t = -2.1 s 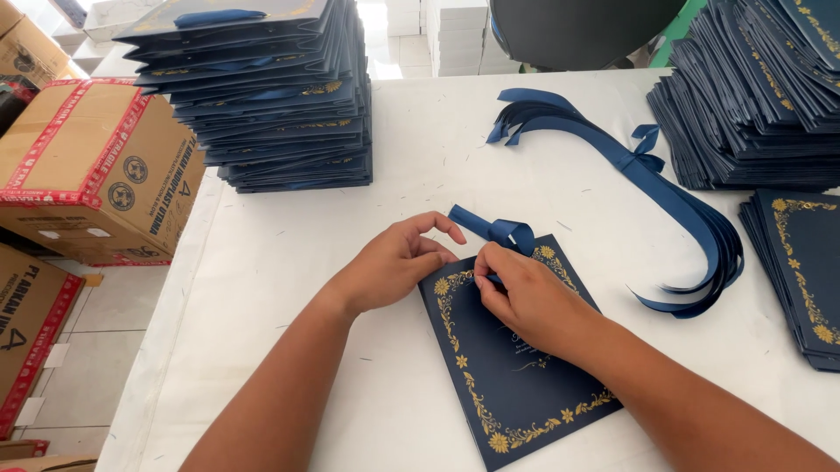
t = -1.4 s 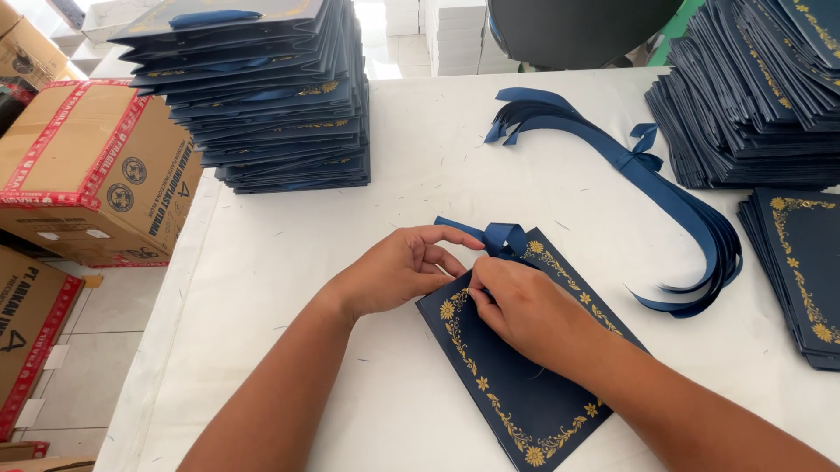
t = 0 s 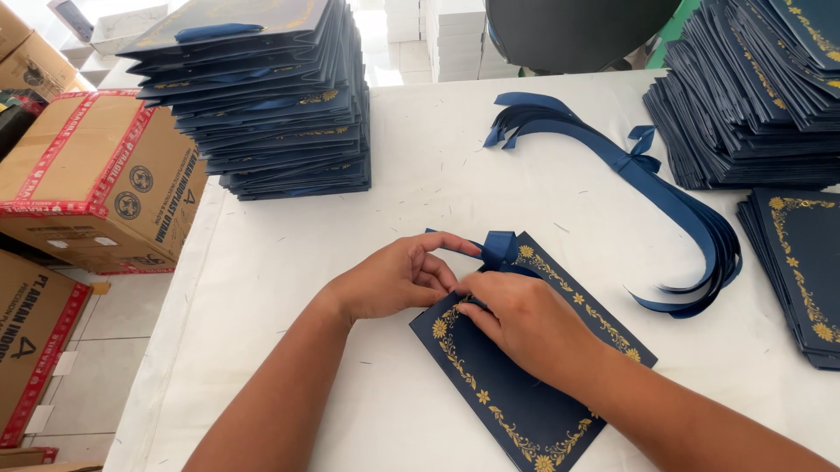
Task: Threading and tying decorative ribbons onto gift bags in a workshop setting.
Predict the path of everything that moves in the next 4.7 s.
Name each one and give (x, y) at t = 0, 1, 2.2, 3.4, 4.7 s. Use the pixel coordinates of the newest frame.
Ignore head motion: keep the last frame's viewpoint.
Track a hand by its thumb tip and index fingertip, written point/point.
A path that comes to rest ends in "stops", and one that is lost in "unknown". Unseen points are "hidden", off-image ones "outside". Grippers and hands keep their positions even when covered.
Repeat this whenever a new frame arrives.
navy gift bag with gold floral border: (532, 357) (523, 345) (469, 394) stops
blue satin ribbon: (496, 253) (481, 275) (474, 309) (468, 293) (466, 300)
left hand: (448, 308)/(481, 254) (397, 211)/(383, 205) (418, 232)/(404, 244) (440, 280)/(441, 296) (447, 265)/(409, 279)
right hand: (462, 305)/(461, 295) (523, 244)/(502, 234) (510, 235)/(515, 244) (498, 262)/(498, 297) (487, 290)/(492, 294)

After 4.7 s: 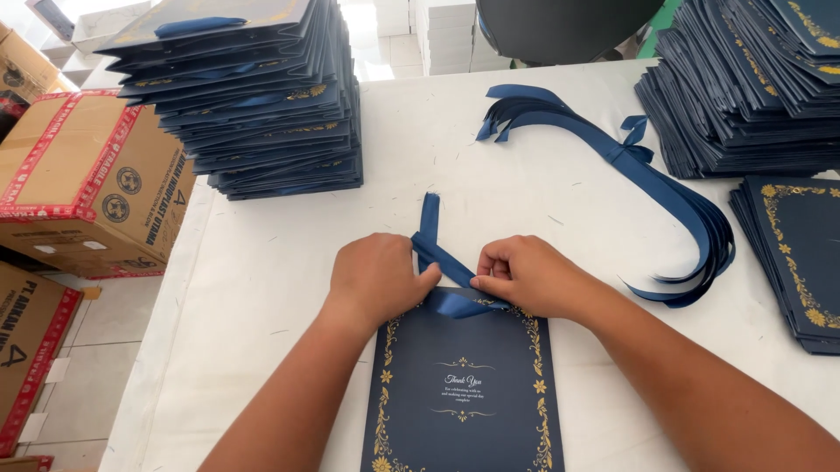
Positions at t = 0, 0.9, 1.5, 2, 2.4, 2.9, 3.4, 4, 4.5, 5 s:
navy gift bag with gold floral border: (463, 391) (473, 383) (473, 385) (469, 383) (468, 383) (462, 389) (467, 389) (468, 389) (486, 392) (484, 392)
left hand: (439, 262)/(401, 276) (419, 242)/(405, 245) (452, 280)/(444, 297) (447, 275)/(446, 299) (449, 278)/(446, 303) (431, 238)/(424, 255) (420, 262)/(408, 269) (423, 260)/(408, 269) (417, 261)/(405, 268) (432, 239)/(406, 253)
right hand: (480, 285)/(485, 290) (497, 331)/(519, 299) (504, 290)/(496, 282) (499, 294)/(509, 304) (502, 291)/(502, 300) (483, 281)/(499, 280) (487, 244)/(492, 256) (481, 260)/(491, 268) (483, 247)/(489, 257) (454, 223)/(496, 237)

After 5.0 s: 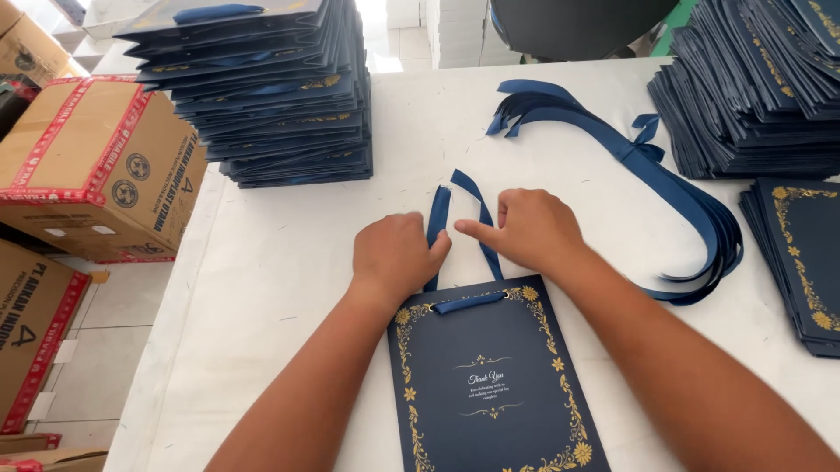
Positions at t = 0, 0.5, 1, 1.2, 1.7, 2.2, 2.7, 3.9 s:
navy gift bag with gold floral border: (488, 385) (492, 392) (502, 386) (502, 384) (502, 384) (492, 366) stops
blue satin ribbon: (469, 300) (467, 307) (472, 302) (475, 302) (478, 296) (464, 235) (461, 221) (457, 229)
left hand: (442, 233)/(415, 246) (407, 308)/(405, 307) (413, 303)/(421, 298) (438, 251)/(416, 251) (420, 191)/(428, 207) (443, 203)/(439, 191) (438, 194)/(441, 195) (446, 201)/(454, 184)
right hand: (465, 217)/(506, 233) (443, 272)/(442, 269) (441, 237)/(444, 235) (506, 180)/(507, 181) (478, 193)/(480, 195) (464, 194)/(466, 168) (459, 199)/(462, 193) (451, 208)/(456, 189)

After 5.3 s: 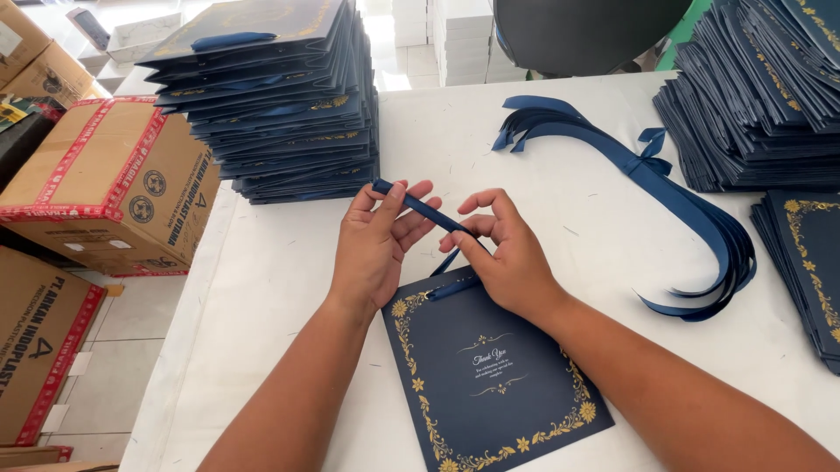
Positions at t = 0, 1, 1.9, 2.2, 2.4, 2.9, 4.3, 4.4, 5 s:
navy gift bag with gold floral border: (493, 364) (508, 334) (513, 339) (510, 334) (513, 328) (515, 328) (519, 346) stops
blue satin ribbon: (444, 226) (466, 269) (446, 246) (447, 239) (457, 233) (456, 240) (467, 244) (471, 241) (471, 238)
left hand: (401, 186)/(401, 195) (444, 257)/(455, 191) (430, 256)/(406, 176) (433, 245)/(427, 146) (444, 237)/(446, 158) (449, 246)/(437, 162) (439, 221)/(396, 160) (426, 209)/(398, 158) (456, 224)/(460, 221)
right hand: (460, 238)/(462, 218) (462, 264)/(457, 264) (446, 233)/(456, 246) (455, 239)/(458, 246) (464, 232)/(465, 242) (458, 240)/(460, 245) (463, 228)/(460, 225) (470, 226)/(467, 222) (472, 224)/(477, 216)

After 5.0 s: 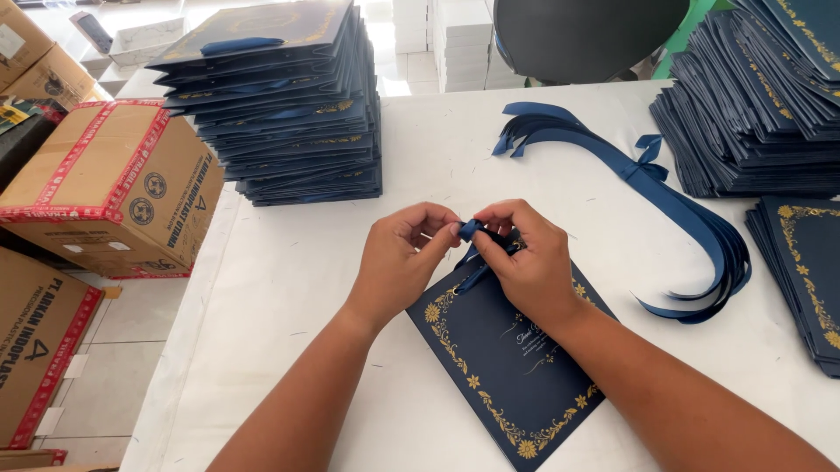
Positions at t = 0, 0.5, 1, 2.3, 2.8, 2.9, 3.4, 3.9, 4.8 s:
blue satin ribbon: (474, 240) (481, 236) (471, 245) (475, 254) (471, 245) (475, 253) (472, 260) (473, 253) (469, 252)
left hand: (459, 226)/(463, 224) (450, 223)/(456, 220) (452, 222)/(459, 221) (458, 217)/(459, 214) (478, 235)/(486, 240) (472, 240)/(482, 238) (466, 240)/(474, 234) stops
right hand: (474, 227)/(479, 219) (468, 228)/(468, 222) (471, 227)/(467, 226) (473, 221)/(464, 225) (477, 220)/(478, 216) (462, 243)/(473, 204) (473, 234)/(478, 232) (481, 240)/(487, 238) (490, 217)/(487, 222)

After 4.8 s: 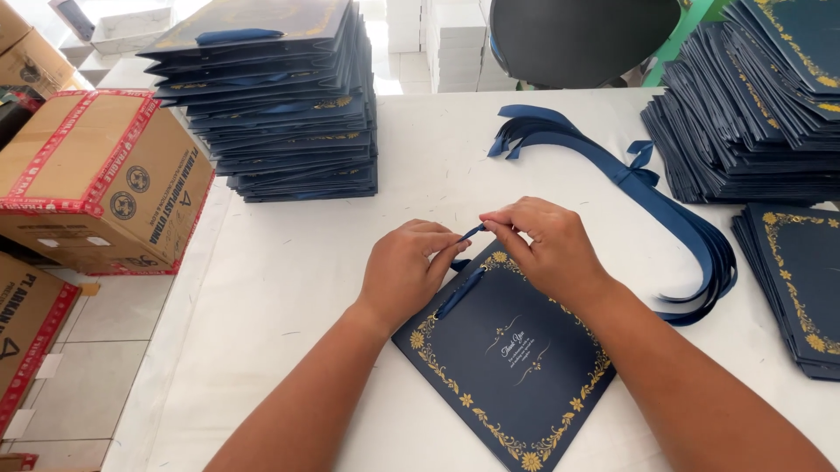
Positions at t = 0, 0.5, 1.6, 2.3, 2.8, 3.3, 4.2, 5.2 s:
navy gift bag with gold floral border: (505, 349) (507, 347) (577, 388) (577, 386) (550, 357) (498, 325) (515, 344) (508, 346)
blue satin ribbon: (465, 253) (466, 251) (542, 382) (549, 393) (542, 353) hidden hidden hidden
blue satin ribbon: hidden hidden hidden hidden hidden hidden (662, 195) (536, 235)
left hand: (459, 243)/(467, 241) (479, 254)/(467, 233) (537, 459)/(511, 433) outside/(515, 454) (481, 366)/(475, 234) (380, 225)/(457, 244) (542, 368)/(547, 292) (487, 266)/(488, 271)
right hand: (487, 219)/(484, 223) (481, 232)/(477, 228) (571, 395)/(556, 348) outside/(577, 337) (681, 399)/(701, 218) (604, 434)/(578, 361) (686, 197)/(669, 196) (617, 208)/(623, 166)

